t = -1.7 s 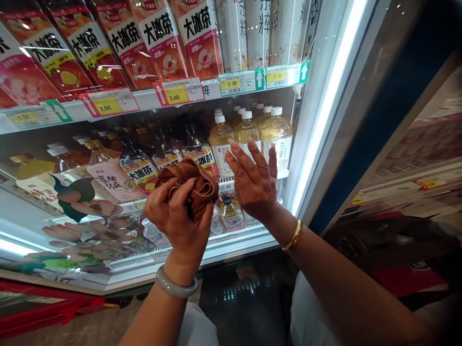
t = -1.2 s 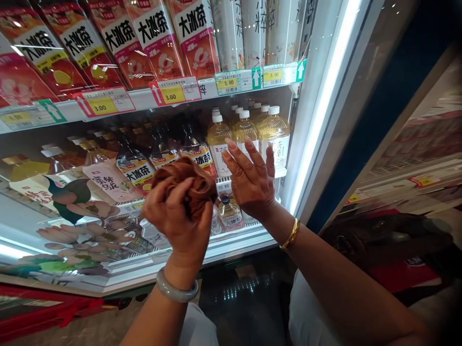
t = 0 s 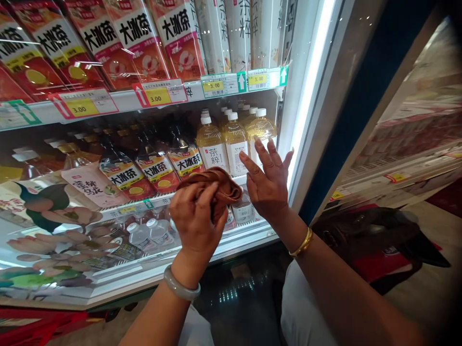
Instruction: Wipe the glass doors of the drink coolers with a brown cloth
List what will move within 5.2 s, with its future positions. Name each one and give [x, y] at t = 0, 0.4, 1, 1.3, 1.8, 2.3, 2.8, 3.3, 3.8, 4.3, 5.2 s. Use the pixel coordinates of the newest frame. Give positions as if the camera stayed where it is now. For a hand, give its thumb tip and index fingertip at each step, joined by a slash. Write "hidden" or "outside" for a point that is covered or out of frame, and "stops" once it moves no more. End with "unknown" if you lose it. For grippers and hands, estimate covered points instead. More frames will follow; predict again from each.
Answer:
brown cloth: [213, 188] [215, 181] [248, 180] [229, 165] [214, 164] [217, 167] [219, 177] [206, 195] [184, 209] [148, 220] [109, 220]
left hand: [225, 204]/[217, 184] [229, 197]/[220, 177] [261, 191]/[260, 176] [241, 180]/[235, 160] [231, 180]/[220, 160] [232, 183]/[223, 161] [234, 193]/[225, 177] [217, 209]/[211, 193] [195, 221]/[187, 206] [163, 229]/[149, 217] [133, 229]/[108, 219]
right hand: [251, 174]/[240, 154] [247, 178]/[242, 155] [263, 176]/[261, 151] [275, 171]/[268, 146] [274, 171]/[268, 148] [274, 171]/[273, 146] [254, 182]/[247, 161] [244, 188]/[232, 171] [203, 203]/[184, 189] [179, 214]/[150, 205] [185, 216]/[154, 208]

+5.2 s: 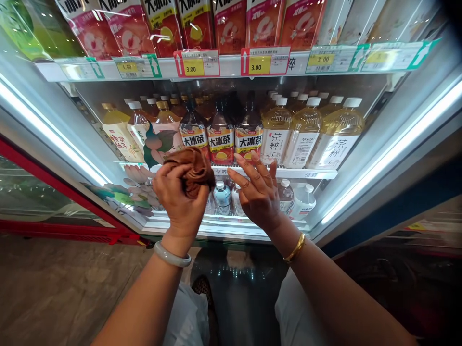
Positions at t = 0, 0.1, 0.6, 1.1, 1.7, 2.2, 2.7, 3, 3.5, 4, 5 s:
brown cloth: [191, 169] [215, 180] [229, 178] [232, 178] [248, 172] [256, 169] [277, 168] [297, 167] [349, 182] [357, 179] [338, 213]
left hand: [203, 183]/[192, 167] [222, 191]/[218, 177] [236, 192]/[232, 178] [237, 190]/[232, 175] [255, 187]/[252, 171] [263, 184]/[262, 169] [286, 185]/[286, 169] [306, 186]/[300, 165] [342, 216]/[363, 190] [380, 223]/[362, 179] [319, 222]/[333, 206]
right hand: [246, 186]/[228, 170] [245, 186]/[229, 170] [251, 180]/[256, 150] [258, 174]/[261, 147] [263, 176]/[262, 152] [272, 175]/[273, 151] [291, 187]/[293, 166] [289, 213]/[305, 182] [343, 194]/[336, 183] [350, 195]/[349, 183] [323, 218]/[328, 211]

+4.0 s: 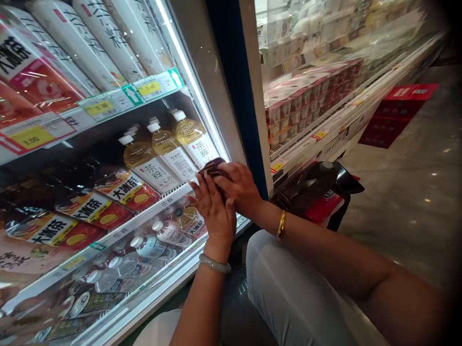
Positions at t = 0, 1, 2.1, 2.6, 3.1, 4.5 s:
brown cloth: [215, 174] [235, 198] [208, 213] [188, 222] [170, 236] [140, 265]
left hand: [233, 200]/[206, 178] [231, 213]/[222, 199] [201, 237]/[187, 226] [184, 244]/[168, 229] [171, 248]/[152, 235] [135, 282]/[114, 263]
right hand: [219, 188]/[213, 180] [230, 208]/[226, 202] [210, 223]/[204, 222] [193, 233]/[184, 231] [176, 248]/[166, 250] [139, 279]/[121, 274]

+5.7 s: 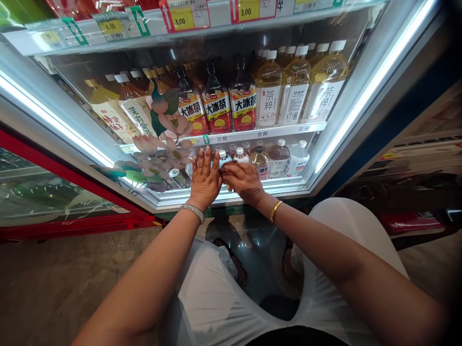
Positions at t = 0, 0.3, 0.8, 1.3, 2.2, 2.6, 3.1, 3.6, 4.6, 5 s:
brown cloth: [232, 173] [225, 158] [230, 149] [240, 149] [258, 129] [275, 118] [262, 128] [256, 133] [276, 117] [269, 125]
left hand: [219, 174]/[217, 153] [215, 166]/[208, 141] [216, 165]/[208, 140] [231, 163]/[227, 140] [241, 150]/[234, 124] [241, 143]/[231, 117] [248, 148]/[238, 121] [249, 144]/[240, 115] [257, 136]/[245, 106] [258, 137]/[250, 106]
right hand: [227, 179]/[223, 175] [223, 170]/[215, 164] [229, 164]/[222, 160] [233, 163]/[229, 157] [250, 141]/[246, 136] [263, 133]/[261, 133] [254, 140]/[251, 140] [251, 144]/[248, 141] [272, 130]/[266, 126] [266, 134]/[261, 133]

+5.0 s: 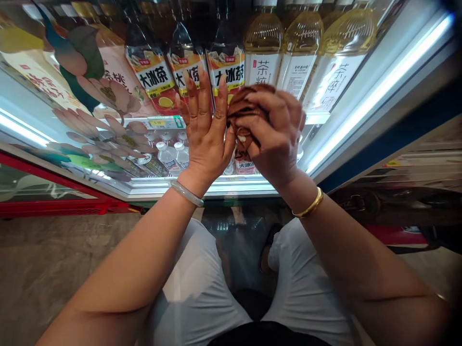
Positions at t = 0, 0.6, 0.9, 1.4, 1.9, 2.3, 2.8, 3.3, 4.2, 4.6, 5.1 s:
brown cloth: [250, 113] [281, 89] [250, 112] [267, 99] [285, 88] [284, 100] [305, 91] [324, 83] [343, 95] [336, 100] [396, 61]
left hand: [237, 128]/[226, 80] [234, 131]/[226, 84] [235, 130]/[228, 85] [240, 129]/[230, 81] [251, 128]/[241, 78] [255, 123]/[241, 75] [265, 125]/[257, 78] [263, 128]/[254, 85] [277, 137]/[290, 92] [286, 132]/[315, 87] [328, 99]/[404, 14]
right hand: [244, 127]/[239, 124] [274, 106]/[266, 99] [244, 126]/[240, 123] [258, 118]/[255, 111] [271, 110]/[269, 101] [275, 119]/[274, 115] [288, 112]/[287, 105] [308, 104]/[304, 99] [324, 108]/[327, 100] [326, 108]/[326, 98] [390, 69]/[393, 49]

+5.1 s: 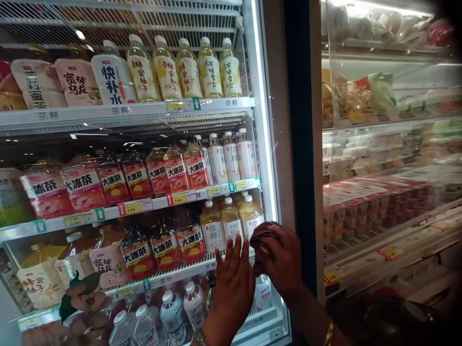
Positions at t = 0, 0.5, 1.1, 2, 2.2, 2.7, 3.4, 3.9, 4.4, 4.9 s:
brown cloth: [263, 243] [261, 222] [253, 205] [237, 194] [210, 197] [185, 203] [136, 213] [148, 214] [92, 210] [75, 219]
left hand: [245, 263]/[246, 241] [244, 254]/[245, 231] [236, 240]/[237, 216] [213, 229]/[206, 206] [202, 224]/[194, 201] [177, 229]/[166, 205] [157, 267]/[142, 223] [170, 228]/[174, 211] [116, 218]/[102, 204] [99, 229]/[76, 213]
right hand: [264, 246]/[258, 239] [263, 229]/[254, 224] [250, 210]/[246, 203] [235, 198]/[230, 193] [207, 205]/[201, 199] [181, 215]/[173, 208] [152, 226]/[137, 210] [162, 214]/[150, 205] [117, 207]/[102, 187] [123, 221]/[102, 199]

